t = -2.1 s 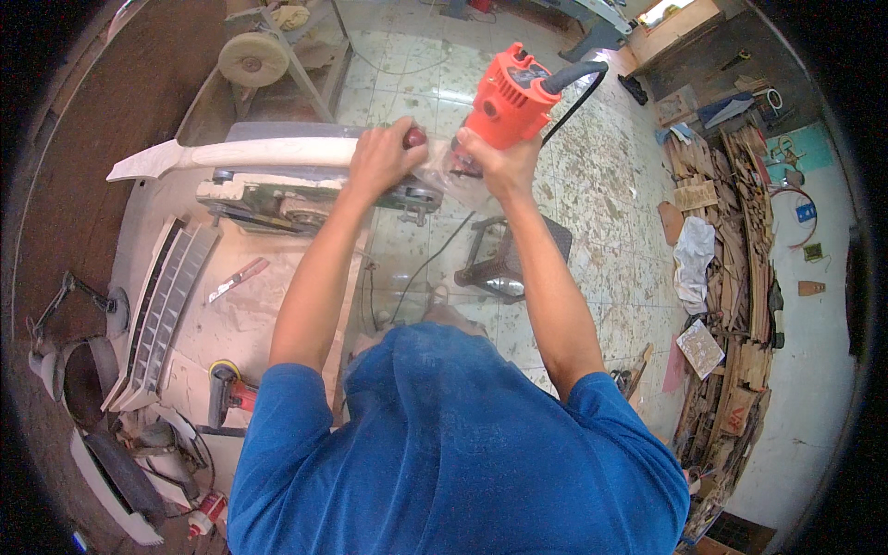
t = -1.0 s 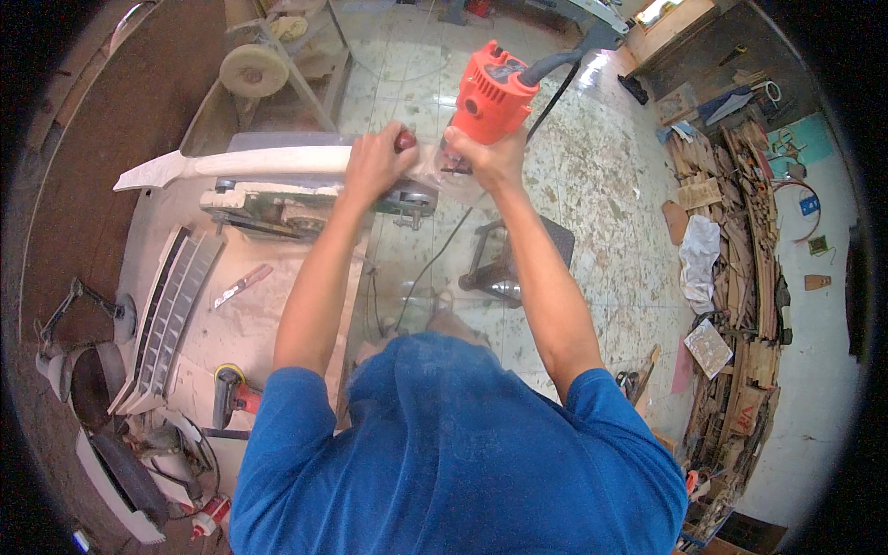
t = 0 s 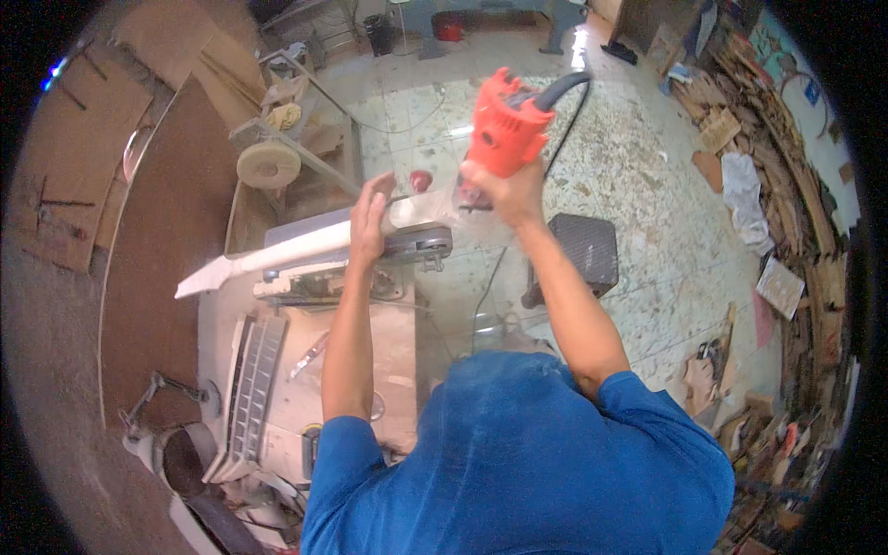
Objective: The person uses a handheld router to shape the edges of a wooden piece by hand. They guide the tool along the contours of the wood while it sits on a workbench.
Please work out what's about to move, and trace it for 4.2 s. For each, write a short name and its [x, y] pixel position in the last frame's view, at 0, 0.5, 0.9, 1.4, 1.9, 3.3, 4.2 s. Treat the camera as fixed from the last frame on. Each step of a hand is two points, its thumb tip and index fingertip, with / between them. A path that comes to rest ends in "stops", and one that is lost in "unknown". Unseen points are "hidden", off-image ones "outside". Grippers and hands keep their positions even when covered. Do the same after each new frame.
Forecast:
orange handheld router: [504, 139] [629, 170] [611, 174] [592, 170] [591, 171] [611, 191] [606, 189]
pale wooden guitar neck: [312, 243] [322, 244] [306, 267] [309, 276] [309, 275] [326, 247] [326, 252]
left hand: [399, 199]/[394, 176] [428, 238]/[410, 197] [409, 262]/[400, 219] [407, 265]/[404, 227] [418, 267]/[406, 227] [430, 247]/[417, 210] [431, 248]/[418, 219]
right hand: [467, 166]/[483, 144] [600, 168]/[604, 160] [597, 166]/[601, 163] [581, 166]/[580, 165] [578, 166]/[576, 167] [597, 183]/[598, 181] [597, 181]/[596, 179]

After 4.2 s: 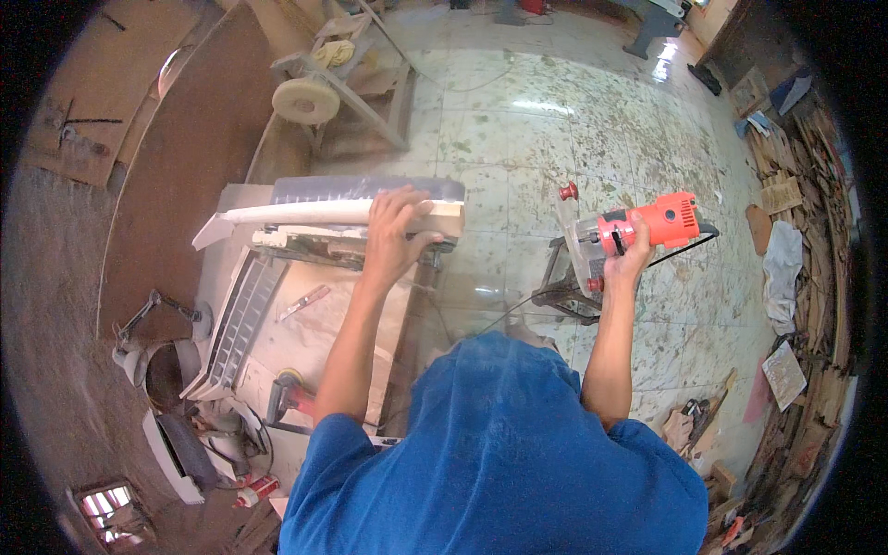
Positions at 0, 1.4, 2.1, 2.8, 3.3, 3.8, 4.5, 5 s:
orange handheld router: [644, 226] [591, 149] [466, 138] [480, 126] [486, 119] [485, 114] [489, 122] [492, 138]
left hand: [435, 237]/[428, 205] [433, 205]/[430, 169] [432, 187]/[428, 166] [433, 177]/[428, 159] [440, 173]/[432, 159] [442, 169]/[430, 158] [439, 173]/[431, 162] [437, 184]/[433, 168]
right hand: [636, 214]/[636, 211] [552, 159]/[565, 142] [438, 178]/[453, 141] [443, 170]/[459, 137] [448, 160]/[462, 138] [448, 153]/[461, 129] [448, 162]/[462, 142] [445, 180]/[461, 155]

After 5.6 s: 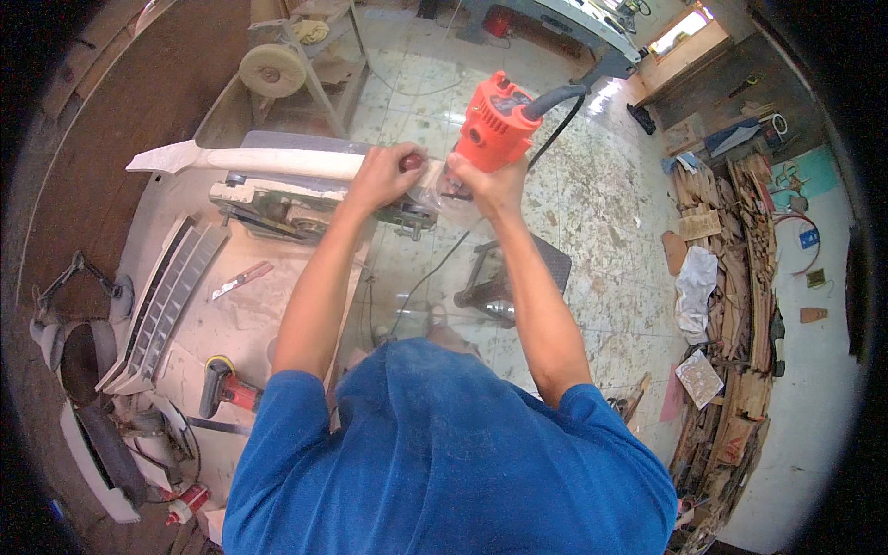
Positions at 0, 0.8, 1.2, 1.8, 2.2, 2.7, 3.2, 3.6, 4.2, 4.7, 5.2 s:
orange handheld router: [493, 135] [496, 130] [495, 122] [493, 115] stops
left hand: [423, 166]/[420, 155] [426, 164]/[422, 151] [426, 159]/[422, 142] stops
right hand: [451, 159]/[468, 143] [455, 152]/[469, 139] [455, 145]/[469, 126] [455, 138]/[471, 121] stops

